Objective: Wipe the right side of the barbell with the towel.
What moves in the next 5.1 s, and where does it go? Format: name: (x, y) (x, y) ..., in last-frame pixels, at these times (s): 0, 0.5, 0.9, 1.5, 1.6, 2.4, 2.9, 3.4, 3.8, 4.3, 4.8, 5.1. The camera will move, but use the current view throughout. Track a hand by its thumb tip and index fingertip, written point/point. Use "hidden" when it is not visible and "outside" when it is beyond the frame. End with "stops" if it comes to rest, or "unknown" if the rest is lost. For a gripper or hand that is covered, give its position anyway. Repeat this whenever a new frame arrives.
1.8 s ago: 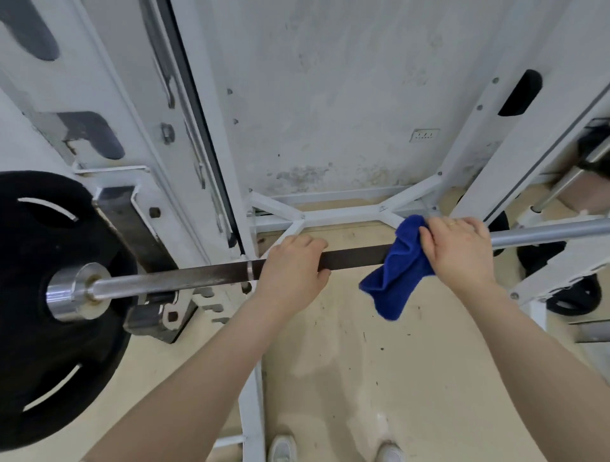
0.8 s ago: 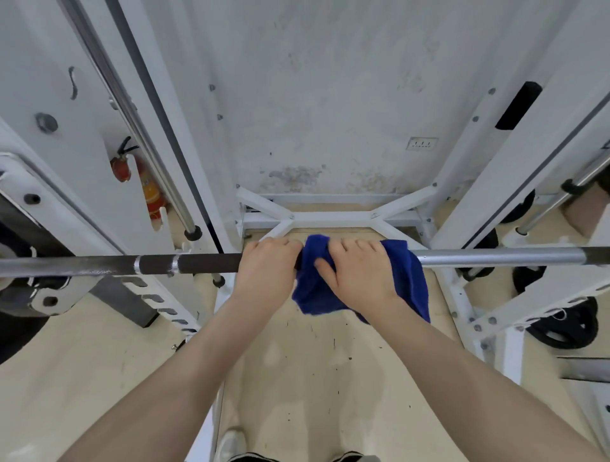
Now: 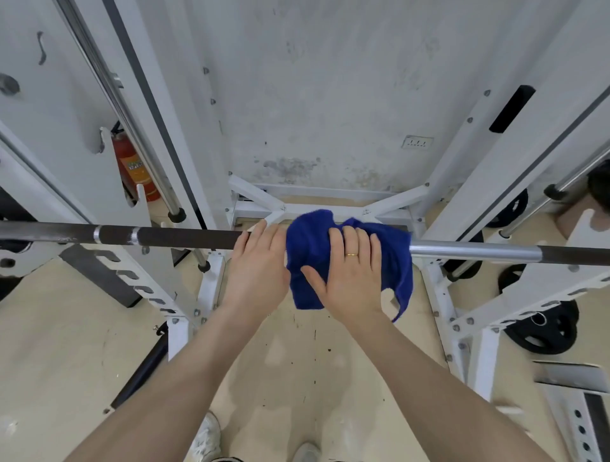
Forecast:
blue towel: (347, 259) (363, 248) (360, 271) (355, 258) (358, 263) (454, 271) (442, 258) (459, 255) (494, 265) (551, 269) (540, 261) (560, 260)
left hand: (275, 255)/(283, 219) (312, 255)/(317, 236) (320, 238)/(331, 228) (322, 238)/(327, 227) (321, 238)/(326, 227) (363, 277)/(370, 249) (379, 249)/(380, 228) (423, 254)/(417, 224) (428, 272)/(432, 259) (472, 266)/(471, 249) (480, 247)/(477, 234) (493, 249)/(486, 233)
right hand: (310, 260)/(337, 242) (379, 179)/(373, 196) (344, 263)/(346, 234) (347, 251)/(348, 246) (377, 246)/(376, 245) (417, 268)/(427, 262) (417, 254)/(424, 259) (440, 256)/(441, 245) (458, 255)/(454, 242) (505, 243)/(504, 254) (507, 242)/(501, 251) (591, 235)/(582, 246)

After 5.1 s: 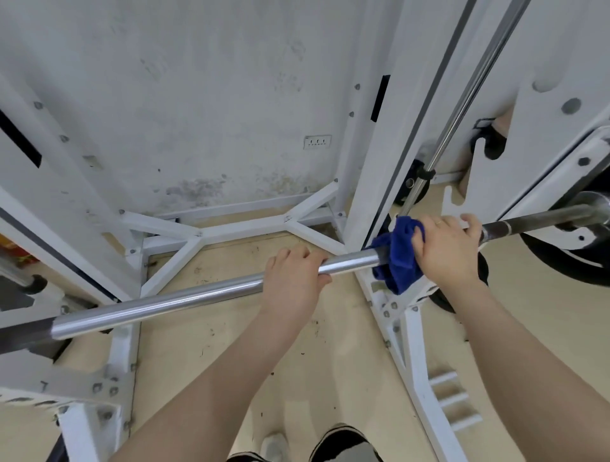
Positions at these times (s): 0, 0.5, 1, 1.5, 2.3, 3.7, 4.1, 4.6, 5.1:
blue towel: (405, 255) (411, 258) (445, 249) (489, 238) (514, 239) (421, 261) (415, 264) (566, 288) outside
left hand: (331, 265)/(327, 247) (326, 266)/(321, 251) (417, 263)/(416, 242) (452, 248)/(444, 221) (452, 244)/(443, 237) (378, 262)/(380, 254) (367, 273)/(374, 249) (482, 294)/(491, 265) outside
right hand: (419, 227)/(422, 236) (420, 232)/(424, 247) (457, 232)/(450, 238) (515, 216)/(505, 226) (455, 233)/(446, 237) (438, 253)/(430, 244) (443, 256)/(419, 246) (601, 260)/(580, 259) outside

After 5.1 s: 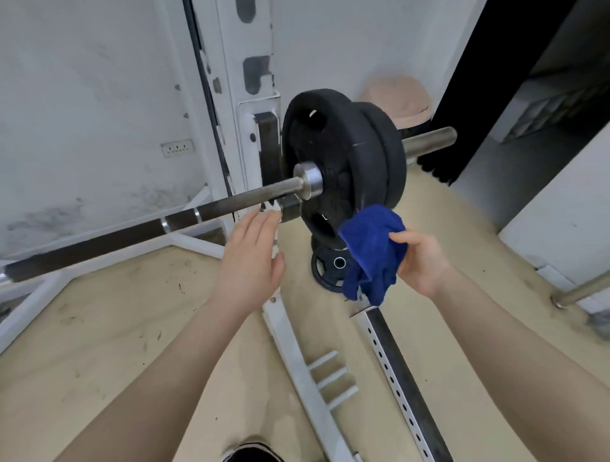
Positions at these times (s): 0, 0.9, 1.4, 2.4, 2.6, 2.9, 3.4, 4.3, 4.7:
blue towel: (372, 250) (428, 150) (402, 154) (405, 158) (411, 157) (412, 147) (430, 149) (429, 149) (408, 155)
left hand: (274, 255)/(272, 218) (404, 126)/(387, 117) (409, 152)/(382, 100) (400, 137)/(382, 93) (398, 140)/(379, 95) (394, 140)/(382, 97) (394, 154)/(387, 143) (404, 127)/(400, 115) (406, 153)/(384, 98)
right hand: (387, 237)/(372, 221) (440, 130)/(442, 121) (365, 141)/(370, 152) (377, 150)/(376, 152) (404, 131)/(406, 138) (407, 143)/(399, 141) (440, 125)/(431, 131) (405, 136)/(401, 143) (386, 138)/(377, 151)

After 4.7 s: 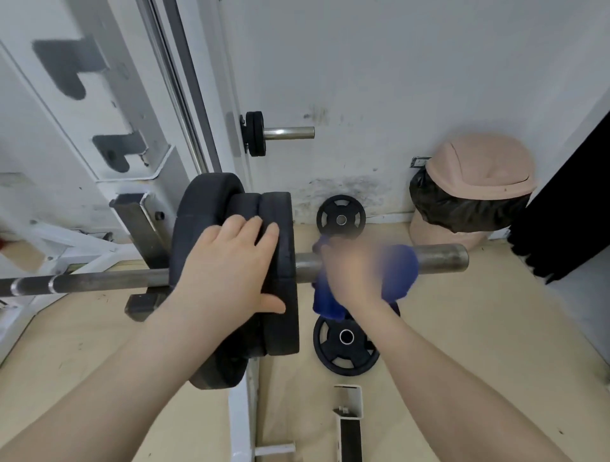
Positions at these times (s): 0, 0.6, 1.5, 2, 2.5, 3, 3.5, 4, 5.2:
blue towel: (366, 273) (329, 259) (339, 293) (365, 296) (410, 286) (455, 277) (462, 260) (438, 252) (370, 273)
left hand: (295, 293)/(284, 204) (279, 301)/(283, 207) (280, 308)/(281, 218) (328, 295)/(313, 256) (368, 277)/(373, 241) (380, 269)/(373, 243) (370, 279)/(367, 253) (381, 267)/(372, 239) (297, 257)/(268, 223)
right hand: (327, 245)/(331, 252) (349, 235)/(336, 245) (358, 290)/(343, 279) (406, 286)/(395, 272) unknown

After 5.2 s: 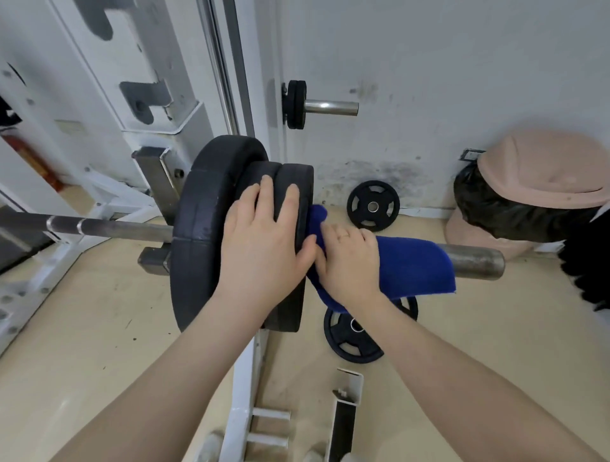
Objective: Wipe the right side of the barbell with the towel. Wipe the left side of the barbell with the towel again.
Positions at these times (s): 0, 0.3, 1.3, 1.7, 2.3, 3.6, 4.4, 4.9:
blue towel: (386, 264) (409, 263) (442, 295) (308, 282) outside outside outside outside
left hand: (306, 234)/(282, 194) (309, 229)/(291, 185) (355, 268)/(362, 248) (287, 232)/(322, 211) outside outside outside outside
right hand: (314, 240)/(326, 238) (402, 260)/(415, 247) (472, 263)/(462, 268) (298, 234)/(290, 223) outside outside outside outside

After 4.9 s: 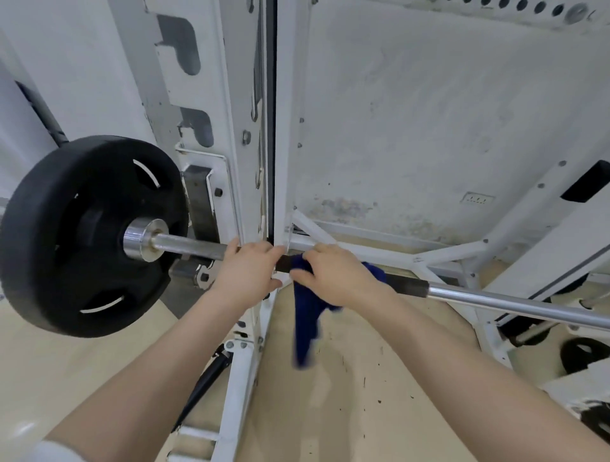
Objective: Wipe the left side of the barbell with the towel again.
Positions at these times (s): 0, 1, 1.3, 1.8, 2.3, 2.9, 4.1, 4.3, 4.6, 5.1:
blue towel: (322, 291) (296, 271) (292, 276) (295, 274) (303, 277) (313, 278) (405, 298) (387, 296) (437, 298) (392, 293)
left hand: (282, 275)/(283, 242) (251, 267)/(250, 260) (234, 279)/(240, 270) (245, 255)/(248, 256) (246, 252)/(253, 253) (250, 255)/(252, 254) (296, 291)/(307, 278) (299, 288)/(306, 277) (311, 267)/(314, 258) (304, 285)/(308, 270)
right hand: (289, 268)/(305, 272) (285, 283)/(293, 261) (267, 269)/(268, 255) (270, 259)/(270, 248) (281, 289)/(281, 269) (319, 294)/(313, 276) (399, 289)/(400, 279) (376, 296)/(372, 276) (404, 289)/(405, 279) (337, 284)/(348, 271)

